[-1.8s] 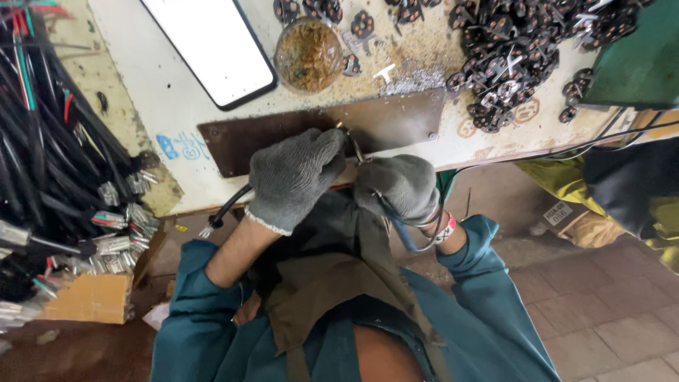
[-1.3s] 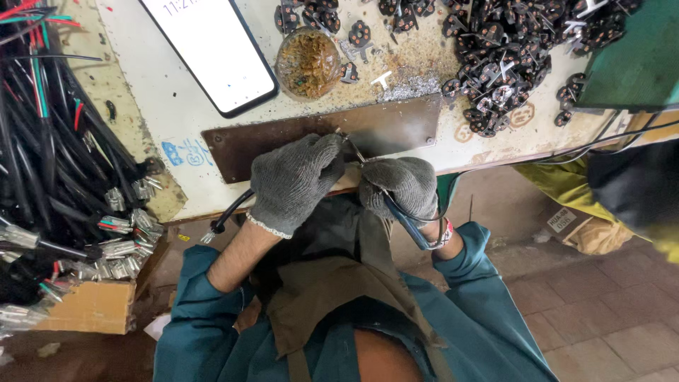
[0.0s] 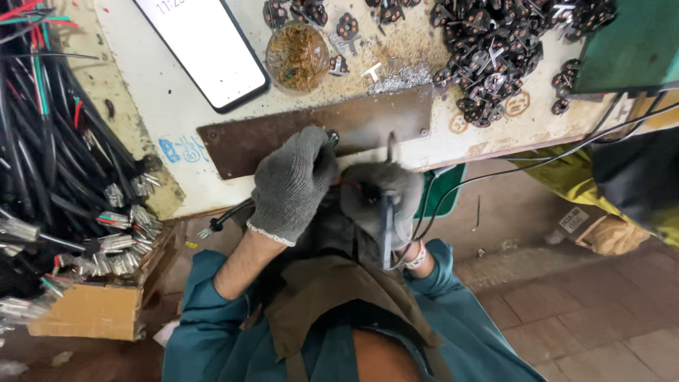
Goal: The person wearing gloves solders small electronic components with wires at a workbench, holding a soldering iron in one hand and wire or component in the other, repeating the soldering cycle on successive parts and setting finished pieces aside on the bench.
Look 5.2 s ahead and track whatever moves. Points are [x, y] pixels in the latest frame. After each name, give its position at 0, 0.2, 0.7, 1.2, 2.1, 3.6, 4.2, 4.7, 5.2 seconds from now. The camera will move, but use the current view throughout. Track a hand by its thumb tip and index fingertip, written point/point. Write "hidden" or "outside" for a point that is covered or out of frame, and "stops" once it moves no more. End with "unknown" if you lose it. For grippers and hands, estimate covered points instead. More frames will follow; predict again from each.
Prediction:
soldering iron with blue handle: [388, 207] [396, 185] [398, 185] [408, 180] [379, 181] [380, 215] [384, 209] [381, 211] [426, 206]
black cable with colored wires: [244, 204] [312, 163] [313, 173] [205, 162] [234, 206] [237, 197] [238, 194] [238, 197] [222, 203]
small round black connector: [332, 137] [330, 133] [335, 142] [259, 34] [334, 143] [336, 148] [337, 144] [336, 145] [319, 145]
left hand: [331, 149]/[323, 142] [333, 164]/[319, 148] [334, 170]/[334, 164] [295, 50]/[286, 51] [327, 159]/[322, 147] [328, 162]/[325, 149] [328, 153]/[324, 144] [331, 160]/[326, 150] [315, 158]/[310, 151]
right hand: [345, 186]/[353, 181] [344, 166]/[353, 161] [349, 167]/[362, 161] [371, 147]/[377, 134] [348, 153]/[362, 146] [360, 210]/[358, 189] [362, 191]/[358, 180] [354, 200]/[355, 182] [413, 149]/[415, 155]

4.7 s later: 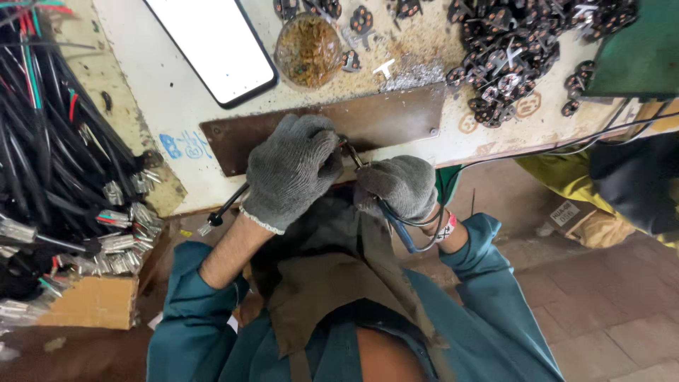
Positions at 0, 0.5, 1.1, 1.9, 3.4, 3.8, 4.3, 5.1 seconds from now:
soldering iron with blue handle: [384, 208] [428, 202] [400, 166] [373, 167] [421, 195] [420, 163] [419, 166] [397, 184]
black cable with colored wires: [240, 192] [224, 199] [225, 194] [235, 191] hidden hidden hidden hidden
small round black connector: [342, 141] [325, 141] [324, 137] hidden hidden hidden hidden hidden
black cable with colored wires: hidden hidden hidden hidden hidden hidden outside [321, 169]
left hand: [335, 156]/[331, 145] [319, 154]/[316, 147] [318, 149]/[311, 144] [329, 173]/[322, 147] [307, 211]/[329, 187] [91, 169]/[83, 166] [101, 231]/[95, 224] [320, 175]/[321, 170]
right hand: [357, 195]/[359, 177] [417, 144]/[419, 150] [385, 142]/[384, 126] [350, 150]/[365, 140] [392, 145]/[415, 137] [393, 135]/[417, 137] [395, 132]/[413, 130] [372, 152]/[379, 153]

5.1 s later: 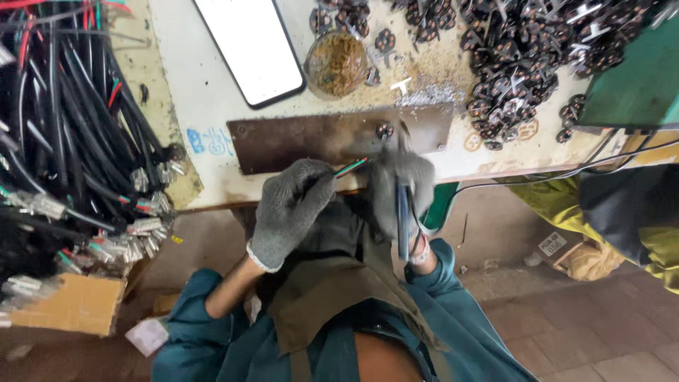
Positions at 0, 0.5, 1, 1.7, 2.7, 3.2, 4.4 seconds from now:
soldering iron with blue handle: [402, 196] [407, 204] [409, 204] [410, 214] [414, 184] [411, 205] [401, 207]
black cable with colored wires: [331, 177] [324, 174] [332, 176] [346, 194] [307, 137] [240, 220] [248, 214]
small round black connector: [384, 132] [384, 132] [384, 132] [384, 132] [378, 136] [350, 143] [353, 144]
left hand: [329, 182]/[331, 178] [330, 179]/[327, 170] [334, 184]/[332, 171] [341, 194]/[344, 189] [324, 132]/[313, 127] [338, 158]/[336, 147] [348, 161]/[345, 146]
right hand: [379, 164]/[386, 166] [352, 189]/[364, 177] [349, 189]/[371, 176] [354, 194]/[365, 184] [379, 157]/[409, 147] [365, 183]/[385, 168] [374, 180]/[378, 178]

